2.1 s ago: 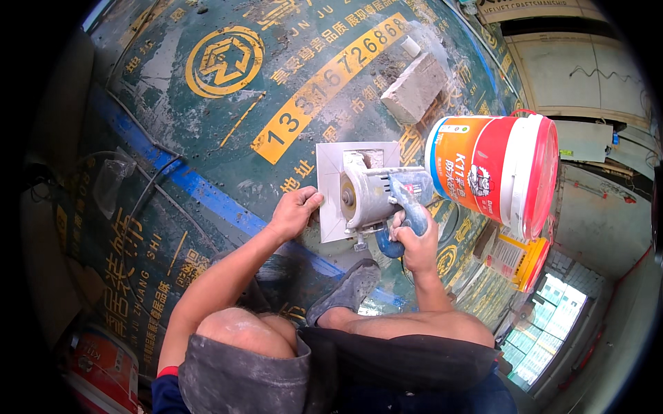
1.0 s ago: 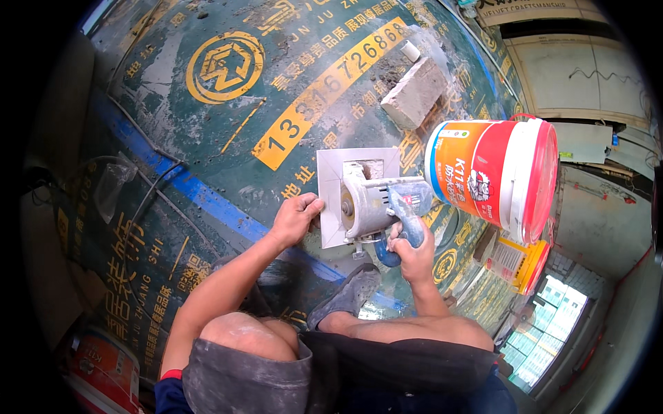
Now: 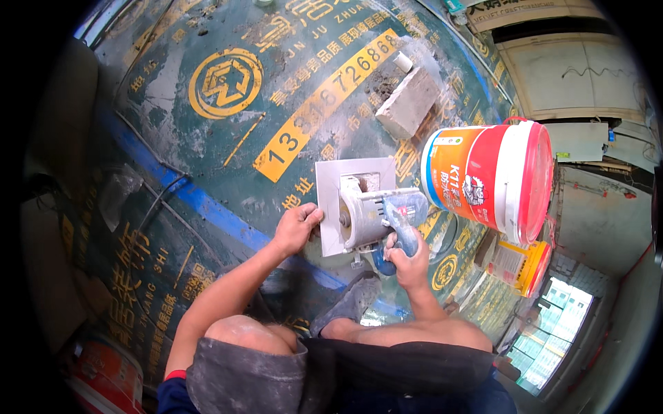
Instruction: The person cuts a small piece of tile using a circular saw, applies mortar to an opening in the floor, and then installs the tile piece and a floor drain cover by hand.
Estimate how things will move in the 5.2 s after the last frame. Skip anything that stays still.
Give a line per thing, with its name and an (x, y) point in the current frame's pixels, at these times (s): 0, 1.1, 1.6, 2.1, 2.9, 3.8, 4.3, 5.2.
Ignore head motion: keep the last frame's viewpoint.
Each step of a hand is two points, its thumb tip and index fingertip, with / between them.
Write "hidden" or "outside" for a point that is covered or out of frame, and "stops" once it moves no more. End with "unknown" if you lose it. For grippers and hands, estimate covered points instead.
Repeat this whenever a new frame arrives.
grey circular saw with blue handle: (381, 215) (428, 236) (441, 241) (448, 267) (435, 256) (389, 191) (372, 178) (369, 180)
light grey square tile: (354, 204) (369, 200) (373, 198) (373, 200) (333, 181) (328, 182) (335, 187) (338, 187)
left hand: (321, 211)/(319, 225) (343, 217)/(332, 208) (346, 188)/(328, 163) (389, 180)/(382, 172) (320, 137)/(318, 128) (306, 214)/(302, 205) (312, 210)/(305, 206) (313, 208)/(304, 202)
right hand: (392, 249)/(393, 241) (448, 274)/(449, 256) (460, 284)/(462, 267) (461, 307)/(463, 292) (454, 297)/(452, 278) (415, 230)/(412, 216) (399, 218)/(395, 205) (396, 218)/(391, 202)

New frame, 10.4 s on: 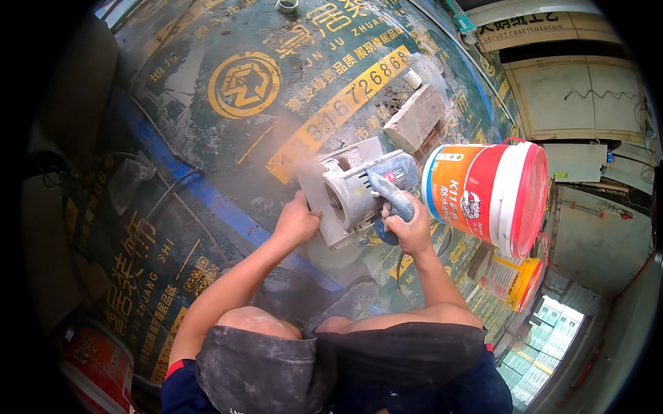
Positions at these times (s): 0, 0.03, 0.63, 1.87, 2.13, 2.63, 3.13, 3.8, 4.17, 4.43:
grey circular saw with blue handle: (372, 187) (371, 187) (370, 188) (372, 191) (372, 191) (370, 194) (406, 193) (412, 203) (399, 200) (388, 191)
light grey square tile: (344, 190) (343, 190) (343, 191) (343, 191) (343, 191) (342, 190) (345, 189) (327, 187) (329, 185) (343, 186)
left hand: (316, 212)/(308, 199) (316, 212)/(308, 198) (316, 213)/(307, 200) (317, 213)/(308, 202) (316, 213)/(308, 201) (317, 213)/(307, 201) (322, 226)/(310, 222) (294, 146)/(285, 138) (303, 202)/(296, 202) (315, 201)/(308, 200)
right hand: (390, 218)/(387, 205) (390, 218)/(387, 205) (389, 217)/(386, 207) (389, 224)/(386, 212) (389, 225)/(386, 214) (387, 226)/(385, 216) (431, 235)/(430, 214) (439, 243)/(438, 224) (425, 236)/(422, 215) (410, 227)/(407, 211)

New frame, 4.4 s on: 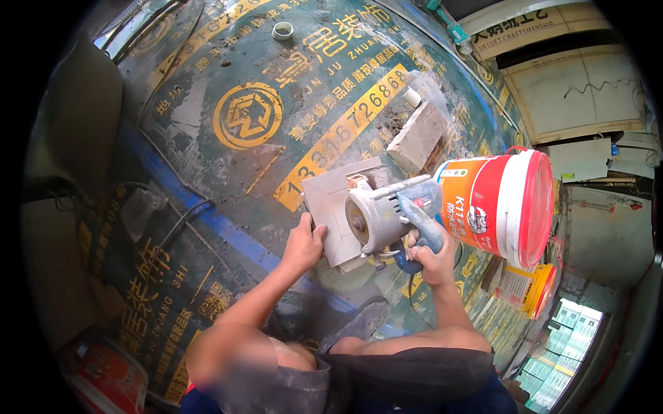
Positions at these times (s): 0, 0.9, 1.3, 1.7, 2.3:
grey circular saw with blue handle: (394, 213) (378, 204) stops
right hand: (417, 248)/(414, 232) (398, 236)/(397, 227) (397, 236)/(395, 227) (396, 235)/(395, 227) (396, 235)/(393, 220)

